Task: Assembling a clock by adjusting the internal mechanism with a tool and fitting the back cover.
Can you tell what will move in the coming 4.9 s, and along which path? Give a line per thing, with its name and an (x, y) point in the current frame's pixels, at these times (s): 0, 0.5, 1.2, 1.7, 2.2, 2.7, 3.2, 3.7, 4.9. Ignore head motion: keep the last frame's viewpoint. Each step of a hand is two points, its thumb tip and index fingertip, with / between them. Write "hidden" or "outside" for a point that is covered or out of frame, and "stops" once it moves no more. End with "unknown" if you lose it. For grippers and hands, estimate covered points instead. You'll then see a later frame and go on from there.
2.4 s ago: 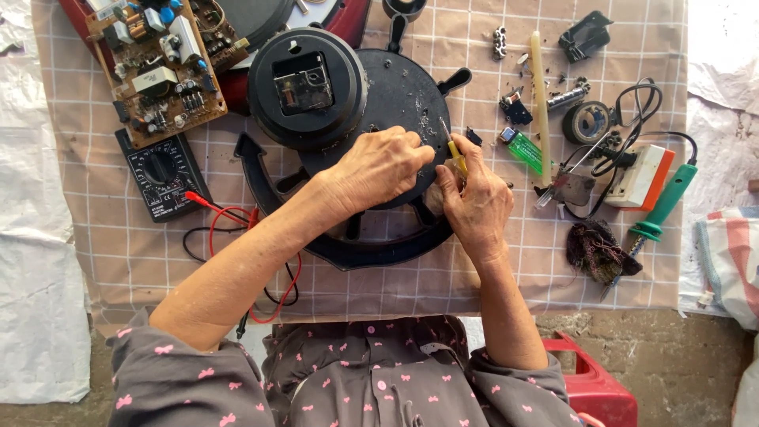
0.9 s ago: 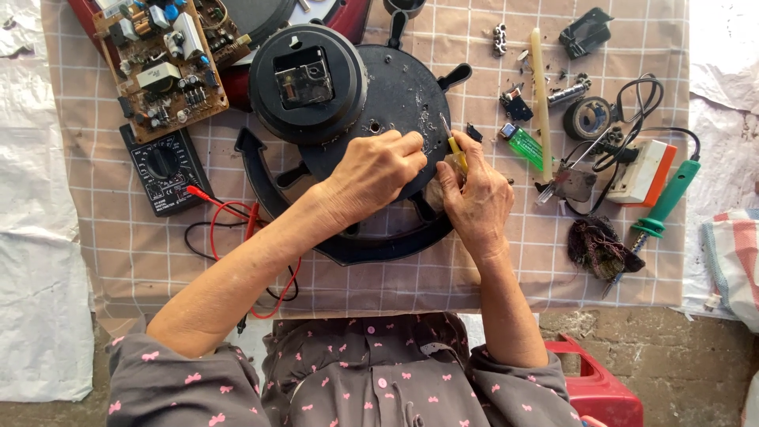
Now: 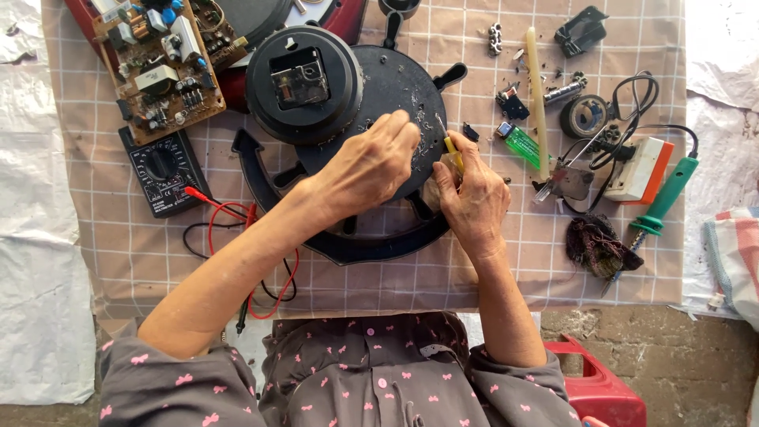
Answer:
left hand: (407, 154)/(404, 154) (417, 274)/(430, 256) (390, 169)/(397, 177) (396, 177)/(405, 172) (395, 181)/(411, 167) (396, 180)/(411, 166) (397, 174)/(403, 168) (384, 158)/(388, 167) (400, 146)/(399, 147)

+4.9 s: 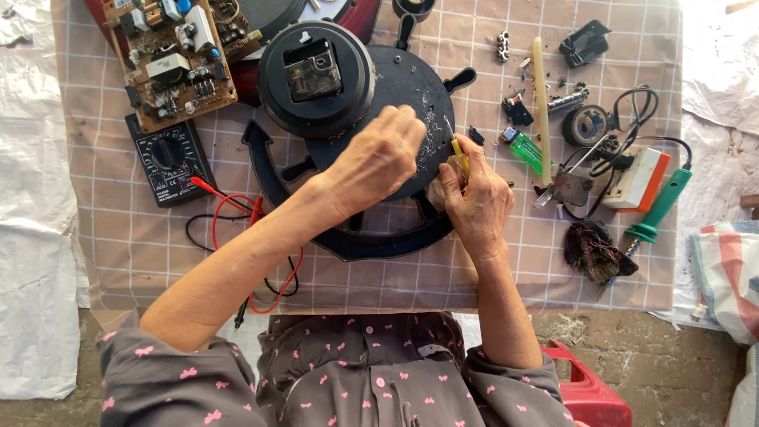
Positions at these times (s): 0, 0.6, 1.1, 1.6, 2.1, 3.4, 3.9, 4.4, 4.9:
round black clock back cover: (315, 78) (315, 78) (315, 78) (313, 66) (311, 62) (394, 165) (393, 168) (240, 115) (309, 142)
yellow-handled screwdriver: (459, 152) (459, 153) (458, 152) (459, 152) (458, 153) hidden hidden (511, 186) (499, 183)
left hand: (413, 144)/(412, 145) (412, 229)/(420, 234) (298, 79)/(280, 42) (293, 38)/(269, 9) (286, 41)/(272, 10) (382, 150)/(369, 90) (369, 182)/(349, 120) (221, 144)/(187, 97) (261, 143)/(278, 140)
right hand: (443, 165)/(457, 137) (443, 165)/(457, 136) (444, 165)/(456, 137) (444, 165)/(458, 137) (445, 165)/(457, 137) (419, 199)/(421, 182) (422, 197)/(424, 183) (502, 190)/(510, 175) (499, 193)/(507, 179)

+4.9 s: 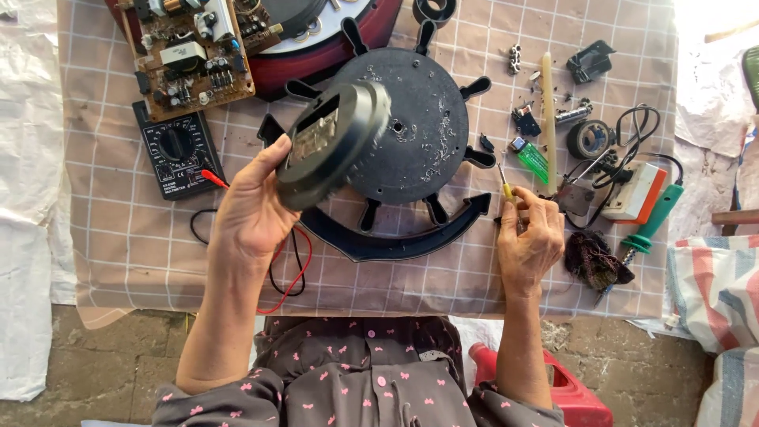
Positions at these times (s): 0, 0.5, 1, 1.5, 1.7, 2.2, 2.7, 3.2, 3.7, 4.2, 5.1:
round black clock back cover: (331, 142) (337, 130) (404, 132) (404, 127) (396, 128) (400, 129) (400, 126) (411, 127) stops
left hand: (282, 141)/(298, 139) (289, 134)/(305, 138) (385, 122)/(369, 84) (393, 117)/(362, 72) (385, 118)/(352, 77) (383, 121)/(358, 87) (382, 116)/(357, 91) (260, 154)/(262, 140) (283, 189)/(264, 160) (295, 195)/(275, 159) (288, 212)/(260, 180)
right hand: (508, 202)/(517, 189) (522, 200)/(530, 189) (462, 172)/(492, 128) (419, 151)/(445, 109) (413, 149)/(438, 108) (415, 152)/(436, 115) (503, 179)/(509, 156) (563, 261)/(562, 248) (488, 249)/(509, 211) (494, 229)/(514, 194) (488, 226)/(505, 200)

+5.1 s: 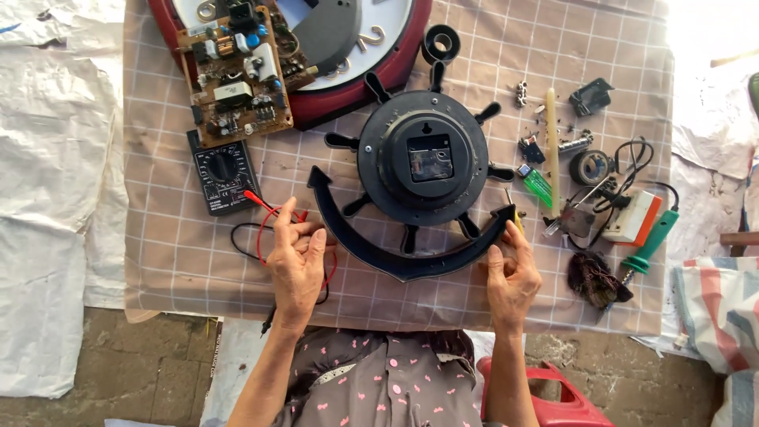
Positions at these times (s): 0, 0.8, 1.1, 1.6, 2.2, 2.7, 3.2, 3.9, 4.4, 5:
left hand: (316, 231)/(292, 202) (321, 225)/(308, 199) (324, 225)/(306, 198) (328, 222)/(308, 195) (340, 221)/(306, 187) (338, 230)/(312, 199) (330, 214)/(314, 194) (374, 190)/(359, 169) (379, 197)/(363, 169) (365, 172)/(358, 138)
right hand: (495, 247)/(510, 224) (497, 245)/(514, 226) (495, 244)/(512, 226) (548, 256)/(561, 237) (500, 247)/(516, 228) (494, 243)/(511, 226) (488, 168)/(500, 151) (486, 162)/(492, 149) (492, 169)/(501, 146) (513, 169)/(515, 148)

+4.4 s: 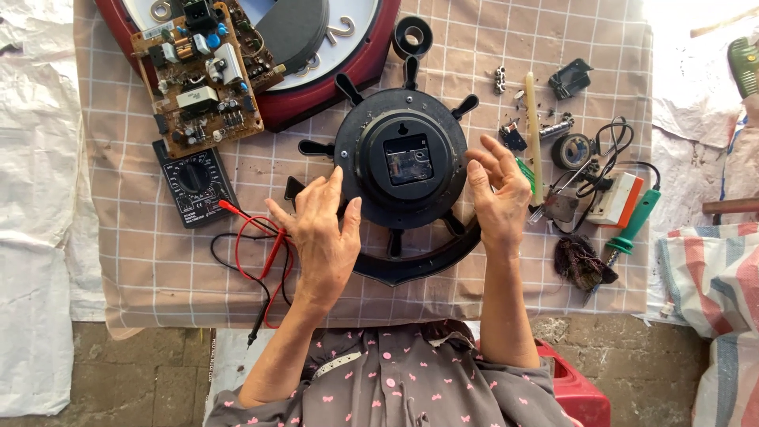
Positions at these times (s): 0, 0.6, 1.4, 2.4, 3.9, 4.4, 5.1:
round black clock back cover: (404, 158) (404, 158) (406, 157) (478, 192) (416, 160) stops
small silver screw: (344, 153) (344, 153) (344, 151) (418, 197) hidden hidden (454, 274)
small silver screw: (409, 98) (409, 98) (405, 98) (480, 125) (403, 104) stops
left hand: (358, 199)/(339, 171) (341, 175)/(331, 140) (347, 176)/(321, 135) (419, 223)/(400, 184) (353, 173)/(350, 173) (353, 174)/(349, 175) (456, 276)/(458, 274)
right hand: (472, 162)/(480, 137) (493, 161)/(494, 139) (497, 161)/(498, 137) (543, 200)/(555, 177) (479, 164)/(484, 143) (472, 165)/(482, 143) (456, 285)/(468, 273)

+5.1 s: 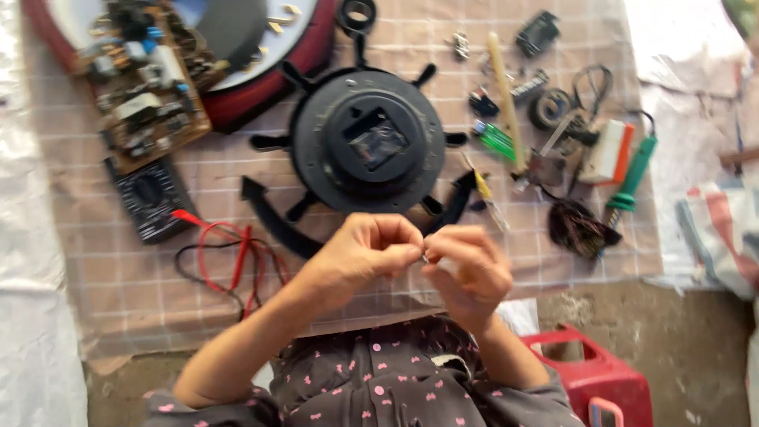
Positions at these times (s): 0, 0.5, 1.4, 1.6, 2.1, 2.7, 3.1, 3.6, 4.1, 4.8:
small silver screw: (425, 253) (463, 239) (524, 217) stops
small silver screw: (351, 82) (351, 82) hidden hidden hidden hidden (437, 264) (524, 199) (519, 202) (512, 206)
left hand: (417, 251)/(420, 249) (441, 252)/(456, 250) (334, 93)/(341, 91) (335, 87)/(343, 90) (342, 79)/(350, 82) (390, 139)/(390, 136) (440, 263)/(442, 261) (421, 265)/(428, 264) (253, 175)/(263, 174) (276, 122)/(285, 133)
right hand: (416, 260)/(429, 246) (518, 222)/(518, 221) (416, 177)/(426, 153) (411, 175)/(419, 151) (411, 176)/(416, 152) (434, 186)/(442, 166) (435, 272)/(442, 261) (530, 201)/(530, 200) (519, 198)/(517, 185) (446, 215)/(450, 230)

